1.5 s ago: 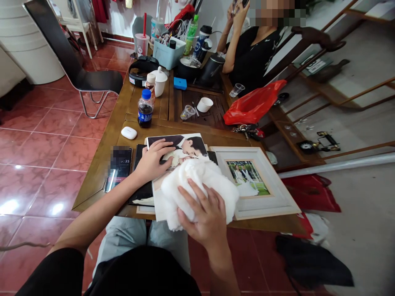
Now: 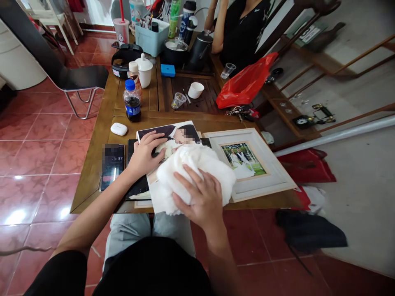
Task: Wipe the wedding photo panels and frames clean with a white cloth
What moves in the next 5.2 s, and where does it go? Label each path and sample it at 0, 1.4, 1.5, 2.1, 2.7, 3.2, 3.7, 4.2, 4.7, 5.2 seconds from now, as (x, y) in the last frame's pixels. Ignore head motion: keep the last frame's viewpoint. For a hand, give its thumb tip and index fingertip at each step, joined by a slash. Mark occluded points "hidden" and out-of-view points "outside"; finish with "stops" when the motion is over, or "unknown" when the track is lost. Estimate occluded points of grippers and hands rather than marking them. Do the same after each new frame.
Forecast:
white cloth: (196, 177) (188, 182) (194, 178) (194, 137) (201, 159) (193, 181) (207, 175) (188, 178) (206, 172) (193, 174)
left hand: (164, 149)/(169, 141) (164, 149)/(168, 141) (164, 150)/(168, 142) (164, 150)/(169, 142) (164, 151)/(169, 143) (164, 150)/(169, 142) (164, 151)/(169, 143) (164, 150)/(168, 143) (163, 151)/(169, 143) (161, 149)/(162, 135)
right hand: (175, 191)/(174, 175) (169, 199)/(165, 182) (174, 195)/(171, 178) (178, 147)/(178, 128) (188, 175)/(185, 156) (174, 199)/(169, 180) (188, 186)/(189, 169) (168, 193)/(166, 175) (185, 182)/(187, 161) (174, 189)/(172, 170)

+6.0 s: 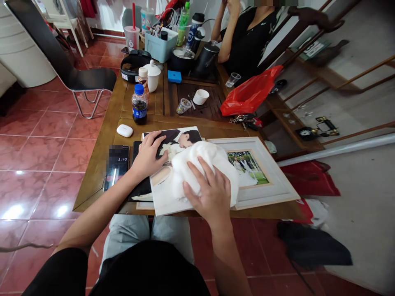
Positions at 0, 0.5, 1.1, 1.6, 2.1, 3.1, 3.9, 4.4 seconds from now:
white cloth: (205, 173) (202, 176) (203, 180) (209, 181) (190, 188) (215, 177) (209, 168) (204, 153)
right hand: (186, 182)/(188, 161) (184, 189)/(182, 171) (183, 191)/(182, 174) (189, 191)/(191, 174) (169, 204)/(167, 186) (195, 183)/(201, 163) (192, 177)/(194, 160) (199, 166)/(194, 148)

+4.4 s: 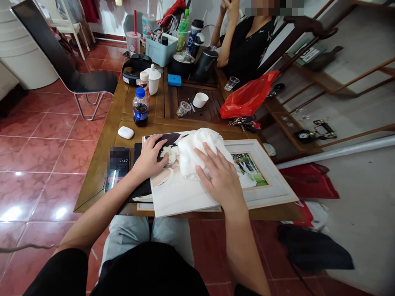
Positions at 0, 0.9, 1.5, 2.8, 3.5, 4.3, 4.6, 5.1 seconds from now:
white cloth: (204, 155) (197, 140) (197, 153) (211, 184) (210, 184) (210, 173) (201, 171) (200, 159)
right hand: (199, 167)/(194, 149) (193, 155)/(187, 139) (193, 173)/(185, 157) (198, 201)/(197, 186) (197, 201)/(197, 185) (196, 186)/(198, 169) (186, 185)/(188, 168) (190, 175)/(188, 157)

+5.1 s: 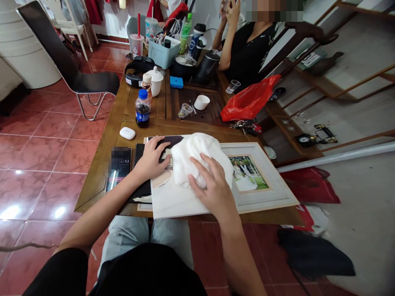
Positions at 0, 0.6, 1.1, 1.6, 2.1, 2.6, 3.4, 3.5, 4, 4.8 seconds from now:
white cloth: (201, 160) (196, 154) (196, 146) (195, 146) (198, 151) (209, 188) (200, 190) (190, 191) (209, 189) (202, 187)
right hand: (191, 176)/(190, 158) (189, 171)/(184, 155) (186, 160)/(183, 144) (179, 151)/(180, 131) (183, 158)/(183, 141) (191, 201)/(193, 177) (178, 200)/(177, 180) (169, 204)/(167, 183) (188, 197)/(189, 177) (180, 195)/(180, 175)

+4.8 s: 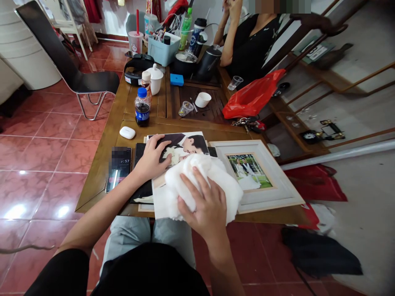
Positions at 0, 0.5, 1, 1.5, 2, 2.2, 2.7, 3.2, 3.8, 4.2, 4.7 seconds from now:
white cloth: (203, 187) (204, 182) (214, 178) (202, 178) (207, 169) (206, 177) (209, 193) (204, 195) (207, 200) (211, 203) (220, 201)
white wedding portrait panel with yellow stand: (182, 172) (182, 172) (183, 172) (183, 172) (183, 173) (183, 173) (181, 174) (181, 173) (175, 182) (171, 191) (168, 191)
left hand: (169, 155)/(172, 143) (169, 155)/(172, 143) (169, 155)/(172, 144) (169, 155)/(172, 143) (169, 155)/(172, 144) (169, 155)/(172, 144) (169, 155)/(171, 143) (172, 142)/(170, 131) (161, 147)/(152, 146) (153, 155)/(138, 162) (144, 165)/(137, 168)
right hand: (181, 195)/(181, 175) (182, 187)/(184, 166) (196, 178)/(202, 159) (183, 186)/(181, 166) (189, 172)/(191, 152) (186, 183)/(189, 161) (181, 208)/(188, 182) (182, 215)/(179, 192) (202, 214)/(186, 206) (210, 214)/(193, 209) (218, 212)/(205, 211)

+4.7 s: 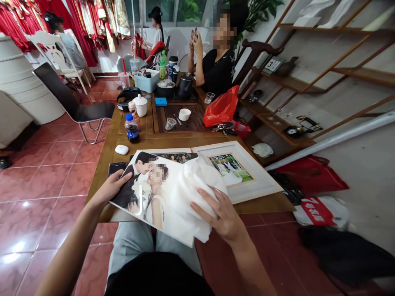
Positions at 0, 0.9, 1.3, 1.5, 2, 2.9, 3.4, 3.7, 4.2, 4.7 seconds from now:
white cloth: (197, 194) (231, 174) (234, 176) (234, 176) (234, 176) (234, 176) (234, 176) (234, 176) (234, 176) (228, 174)
white wedding portrait panel with yellow stand: (159, 194) (162, 185) (169, 173) (172, 171) (168, 176) (163, 184) (166, 179) (166, 179) (168, 180) (169, 181)
left hand: (135, 173)/(132, 178) (125, 176)/(122, 183) (132, 175)/(129, 183) (138, 179)/(135, 186) (140, 184)/(146, 186) (129, 192)/(134, 186) (135, 186)/(135, 192) (137, 185)/(136, 190) (139, 187)/(137, 185) (158, 163)/(159, 155)
right hand: (202, 206)/(186, 204) (233, 195)/(228, 171) (171, 205)/(159, 190) (175, 190)/(163, 182) unknown

